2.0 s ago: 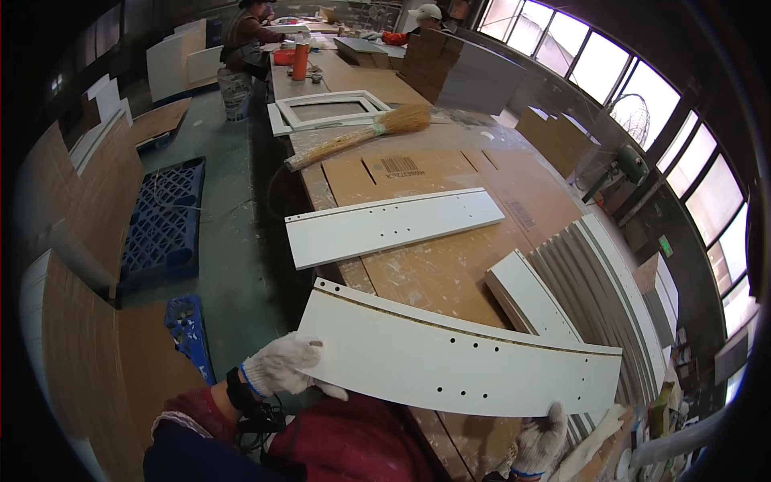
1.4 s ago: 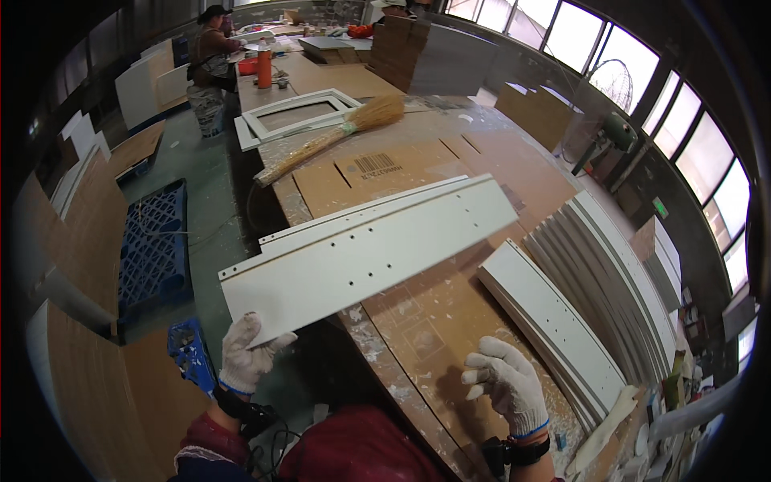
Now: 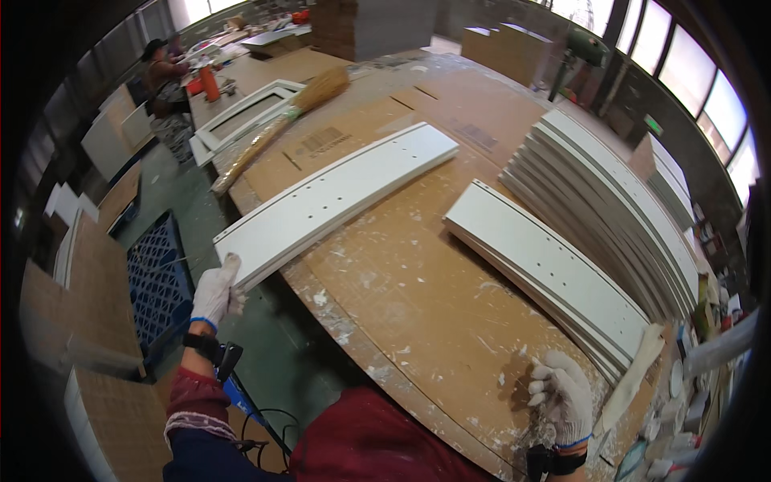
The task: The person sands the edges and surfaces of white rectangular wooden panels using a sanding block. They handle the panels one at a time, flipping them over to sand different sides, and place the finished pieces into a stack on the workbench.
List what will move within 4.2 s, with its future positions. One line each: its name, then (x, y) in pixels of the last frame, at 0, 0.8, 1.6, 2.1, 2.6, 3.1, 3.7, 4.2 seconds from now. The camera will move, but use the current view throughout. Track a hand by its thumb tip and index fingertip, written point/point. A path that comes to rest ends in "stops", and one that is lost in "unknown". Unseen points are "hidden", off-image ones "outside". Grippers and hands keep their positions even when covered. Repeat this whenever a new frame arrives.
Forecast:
white wooden panel with holes: (552, 265) (552, 265) (566, 274) (486, 314) (474, 335) (465, 347) (478, 358) (509, 344)
cream wiping cloth: (632, 376) (632, 376) (632, 376) (632, 337) (621, 348) (568, 296) (613, 280) (422, 346)
left hand: (230, 251)/(238, 283) (245, 288)/(239, 298) (444, 211)/(432, 221) (329, 281)/(344, 287) (303, 350)/(320, 347) (334, 373)/(348, 363) (335, 387)/(348, 380) (322, 359)/(358, 350)
right hand: (561, 371)/(551, 359) (619, 358)/(617, 350) (634, 354)/(635, 357) (620, 356)/(626, 342) (631, 338)/(641, 330) (557, 344)/(557, 324) (595, 294)/(606, 279) (378, 381)/(377, 343)

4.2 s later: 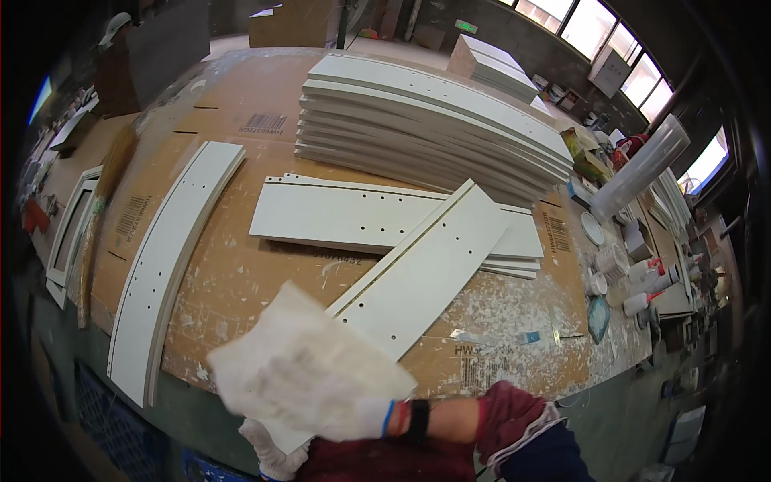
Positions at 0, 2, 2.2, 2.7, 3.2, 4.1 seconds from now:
white wooden panel with holes: (392, 304) (377, 320) (365, 317) (361, 315) (362, 314) (379, 316)
cream wiping cloth: (307, 361) (479, 186) (521, 197) (538, 220) stops
left hand: (245, 423)/(269, 392) (269, 433)/(271, 423) (259, 438)/(259, 429) (247, 431)/(255, 421) (246, 433)/(255, 422) (272, 440)/(263, 425)
right hand: (296, 415)/(268, 384) (492, 217)/(490, 202) (530, 212)/(530, 204) (534, 290)/(531, 275) (470, 348)/(473, 328) (361, 360)/(352, 349)

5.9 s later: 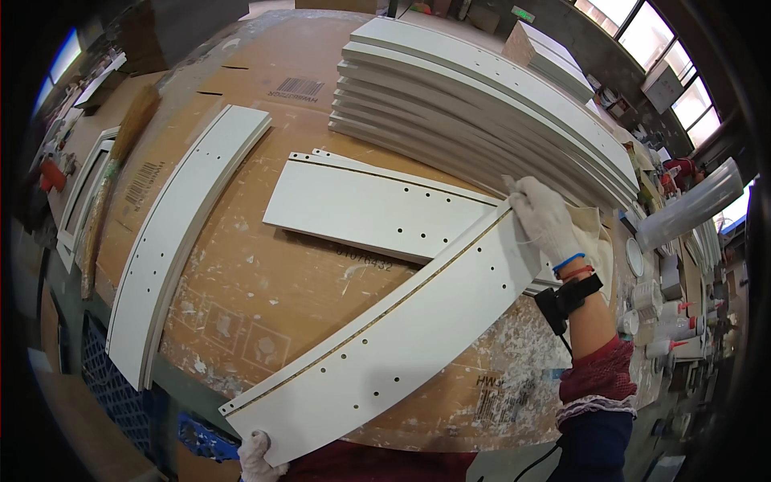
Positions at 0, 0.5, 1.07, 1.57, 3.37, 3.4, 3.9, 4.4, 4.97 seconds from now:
white wooden panel with holes: (400, 333) (386, 353) (362, 364) (360, 371) (407, 349) (403, 355) (383, 318) (393, 312) (399, 311)
thin metal scraper blade: (510, 184) (513, 203) (423, 295) (315, 387) hidden hidden (376, 387) (505, 229) (544, 216)
left hand: (255, 434)/(263, 429) (277, 430)/(284, 423) (308, 438)/(281, 410) (301, 428)/(287, 407) (316, 453)/(320, 436) (310, 460)/(309, 439) (248, 435)/(263, 415) (258, 439)/(267, 422) (254, 438)/(263, 422)
right hand: (513, 198)/(517, 196) (519, 212)/(524, 209) (243, 430)/(237, 426) (345, 387)/(339, 380) (575, 245)/(568, 217) (570, 243)/(563, 218) (390, 390)/(385, 376) (509, 245)/(511, 242) (549, 214)/(551, 211)

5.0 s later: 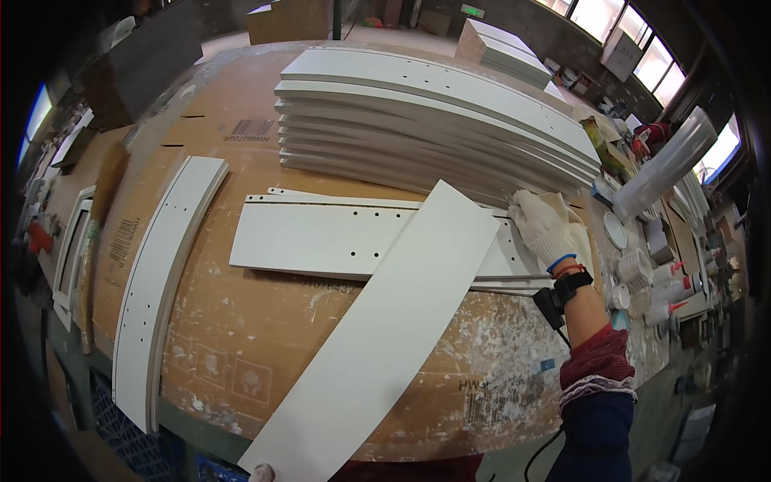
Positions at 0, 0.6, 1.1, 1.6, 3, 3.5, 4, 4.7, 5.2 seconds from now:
white wooden panel with holes: (381, 329) (379, 339) (384, 336) (380, 349) (378, 355) (363, 385) (366, 377) (343, 407) (353, 398)
thin metal scraper blade: (502, 213) (452, 185) (444, 179) (436, 174) (509, 197) (399, 279) (416, 282) (441, 287) (477, 312)
left hand: (262, 468)/(268, 452) (263, 467)/(272, 452) (269, 463)/(277, 447) (270, 463)/(281, 446) (256, 458)/(272, 437) (244, 453)/(284, 427) (325, 452)/(306, 428) (243, 449)/(284, 420) (245, 448)/(282, 418)
right hand: (509, 209)/(512, 206) (457, 202)/(464, 197) (329, 375)/(321, 370) (445, 190)/(447, 183) (510, 214)/(514, 211) (402, 306)/(399, 299) (276, 469)/(274, 465) (430, 326)/(429, 311) outside

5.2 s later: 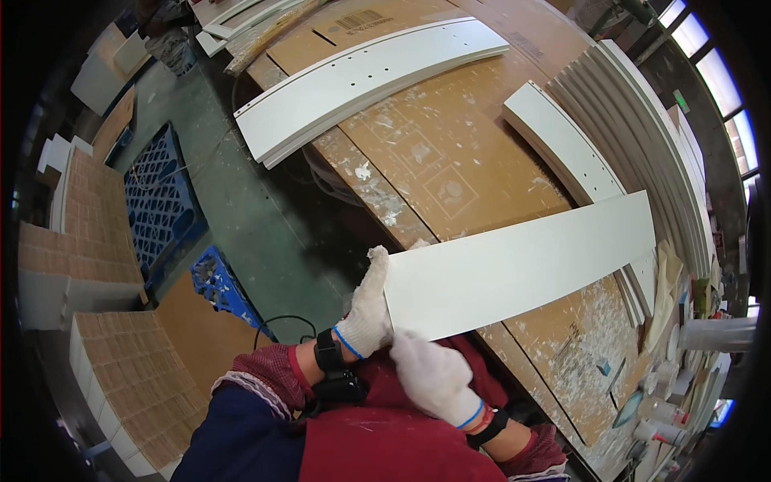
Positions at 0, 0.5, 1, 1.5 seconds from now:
white wooden panel with holes: (530, 265) (527, 268) (537, 257) (542, 251)
thin metal scraper blade: (606, 286) (604, 320) (595, 340) (595, 340)
left hand: (375, 245)/(427, 247) (380, 256)/(433, 252) (356, 248)/(423, 252) (392, 262)/(419, 255)
right hand: (417, 349)/(410, 336) (594, 333)/(602, 323) (419, 300)/(445, 256) (493, 289)/(512, 246)

